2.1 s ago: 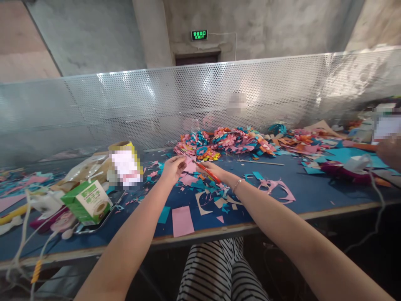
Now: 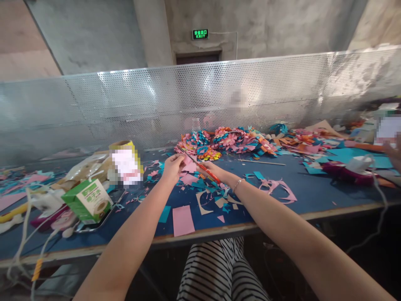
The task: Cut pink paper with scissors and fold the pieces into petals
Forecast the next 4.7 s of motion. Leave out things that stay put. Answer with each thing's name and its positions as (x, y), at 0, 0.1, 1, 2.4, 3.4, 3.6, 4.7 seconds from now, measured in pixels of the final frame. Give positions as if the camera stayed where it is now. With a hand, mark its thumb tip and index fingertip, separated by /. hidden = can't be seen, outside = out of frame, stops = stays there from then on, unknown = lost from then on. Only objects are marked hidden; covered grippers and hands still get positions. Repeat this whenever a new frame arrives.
scissors with colored handles: hidden (204, 168) (204, 155) hidden (229, 169) stops
small pink paper piece: (189, 163) (189, 163) (188, 161) (194, 159) (198, 163) stops
left hand: (186, 155)/(184, 156) (186, 155)/(184, 156) (187, 154)/(184, 157) (193, 158)/(192, 157) (199, 163)/(196, 159) (199, 162)/(196, 160) (196, 159)/(193, 158)

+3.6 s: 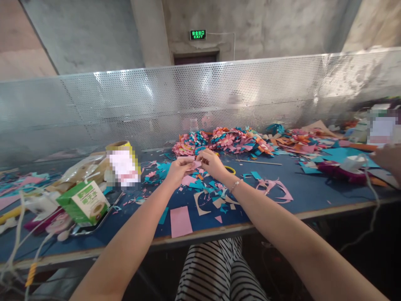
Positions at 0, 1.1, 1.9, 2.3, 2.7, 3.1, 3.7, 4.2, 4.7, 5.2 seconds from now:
left hand: (197, 163)/(194, 161) (194, 160)/(191, 159) (192, 160)/(192, 159) (189, 158)/(188, 158) (194, 161)/(192, 160) stops

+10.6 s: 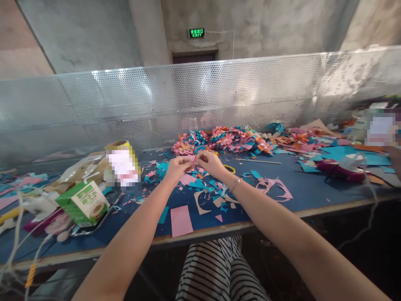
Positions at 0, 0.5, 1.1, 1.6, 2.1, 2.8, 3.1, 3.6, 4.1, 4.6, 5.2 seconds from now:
left hand: (195, 162)/(192, 161) (197, 163)/(194, 163) (195, 164)/(193, 164) (196, 165)/(194, 168) (199, 165)/(197, 168) (195, 168)/(195, 169) (192, 159)/(198, 168) (192, 163)/(195, 163) (191, 160)/(188, 159) stops

